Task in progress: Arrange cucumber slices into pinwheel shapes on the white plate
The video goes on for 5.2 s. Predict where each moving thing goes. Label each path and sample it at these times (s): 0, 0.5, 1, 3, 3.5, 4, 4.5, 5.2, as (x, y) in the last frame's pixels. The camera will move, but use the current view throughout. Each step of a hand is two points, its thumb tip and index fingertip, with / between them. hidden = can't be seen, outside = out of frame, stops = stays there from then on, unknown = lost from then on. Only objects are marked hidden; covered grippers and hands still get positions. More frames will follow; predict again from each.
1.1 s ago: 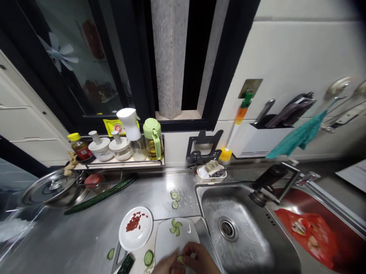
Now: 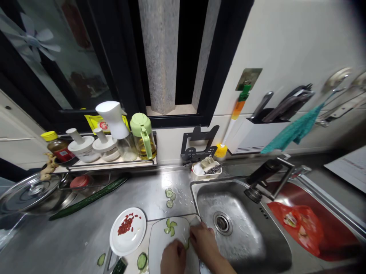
thin cucumber slice: (142, 260) (142, 260) (142, 260) (143, 259) (147, 264) (153, 270) (173, 269) (186, 250)
left hand: (182, 247)/(185, 251) (181, 249)/(184, 244) (181, 247)/(185, 248) (140, 260)/(140, 254) unknown
right hand: (195, 236)/(191, 238) (195, 235)/(191, 239) (201, 256)/(188, 240) unknown

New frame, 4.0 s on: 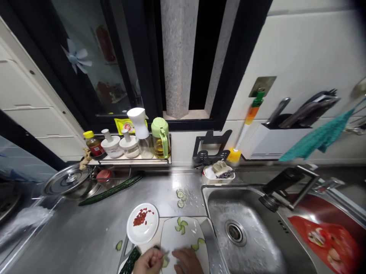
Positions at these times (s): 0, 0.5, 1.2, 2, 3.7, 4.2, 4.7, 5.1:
thin cucumber slice: (165, 261) (184, 264) (197, 249) (197, 245) (200, 250) stops
thin cucumber slice: hidden (155, 253) (155, 253) (155, 253) (155, 251) (156, 251) (164, 264) (174, 270)
left hand: (165, 256)/(161, 261) (180, 251)/(179, 266) (194, 251)/(193, 251) (192, 240)/(196, 243) (151, 254)/(152, 248) (151, 253)/(153, 254) (164, 260)/(160, 264) (174, 261)/(171, 269)
right hand: (179, 266)/(172, 254) (190, 263)/(186, 262) (205, 260)/(203, 262) (204, 247)/(199, 251) unknown

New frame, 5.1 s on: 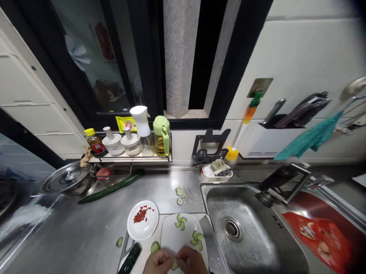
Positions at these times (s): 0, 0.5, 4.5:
thin cucumber slice: (155, 247) (155, 247) (164, 250)
left hand: (175, 255)/(171, 263) (180, 251)/(178, 261) (163, 248)/(159, 255)
right hand: (181, 262)/(178, 263) (187, 264)/(184, 265) (185, 260)/(181, 253)

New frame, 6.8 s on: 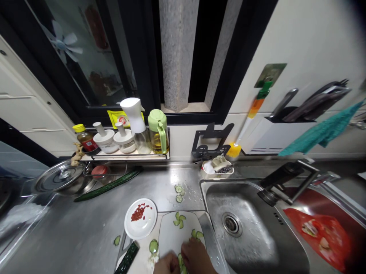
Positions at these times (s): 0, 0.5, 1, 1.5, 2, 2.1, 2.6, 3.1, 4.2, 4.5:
thin cucumber slice: (154, 246) (154, 246) (154, 246) (154, 246) (154, 247) (157, 250) (167, 255) (168, 249) (166, 240) (166, 240)
right hand: (185, 254)/(182, 255) (184, 253)/(183, 253) (185, 258)/(183, 259) (186, 264)/(184, 264) (183, 264)/(179, 265) (179, 262)/(174, 256) (172, 252)/(170, 254) (175, 247)/(173, 251) (173, 233)/(170, 233) (172, 232)/(169, 235)

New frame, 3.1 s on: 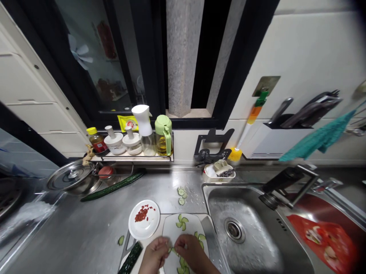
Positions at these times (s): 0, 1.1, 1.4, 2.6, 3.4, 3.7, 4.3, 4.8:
thin cucumber slice: (171, 249) (169, 241) stops
thin cucumber slice: (158, 246) (158, 246) (158, 246) (158, 246) (159, 246) (158, 248) (158, 250) (158, 255)
left hand: (171, 243)/(169, 242) (163, 239)/(164, 240) (163, 239)/(164, 242) (154, 246)/(157, 247) (155, 247)/(158, 249) (154, 250)/(157, 247) (153, 253)/(155, 256) (156, 255)/(153, 262)
right hand: (178, 248)/(176, 251) (175, 234)/(172, 235) (175, 234)/(172, 237) (182, 257)/(180, 258) (183, 262)/(179, 261) (179, 260)/(175, 259) (176, 261)/(171, 258) (160, 255)/(156, 257)

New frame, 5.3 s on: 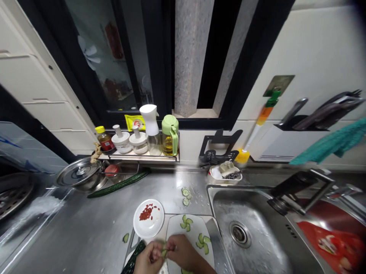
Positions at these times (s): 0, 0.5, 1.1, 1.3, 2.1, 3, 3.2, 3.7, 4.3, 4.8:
thin cucumber slice: (164, 250) (167, 253) (170, 250) (172, 251) (174, 245) (173, 244) (173, 241) (174, 247) stops
left hand: (166, 251)/(162, 250) (162, 254)/(168, 253) (168, 242)/(167, 243) (170, 243)/(168, 239) (169, 232)/(172, 234) (170, 232)/(174, 235) (167, 228)/(170, 231) (150, 218)/(152, 219) (171, 242)/(172, 244) (171, 243)/(173, 242)
right hand: (167, 255)/(166, 254) (172, 250)/(170, 252) (176, 255)/(173, 254) (179, 257)/(176, 255) (180, 246)/(175, 248) (180, 244)/(174, 242) (180, 246)/(175, 244) (181, 258)/(175, 257) (182, 247)/(178, 252) (180, 243)/(175, 246)

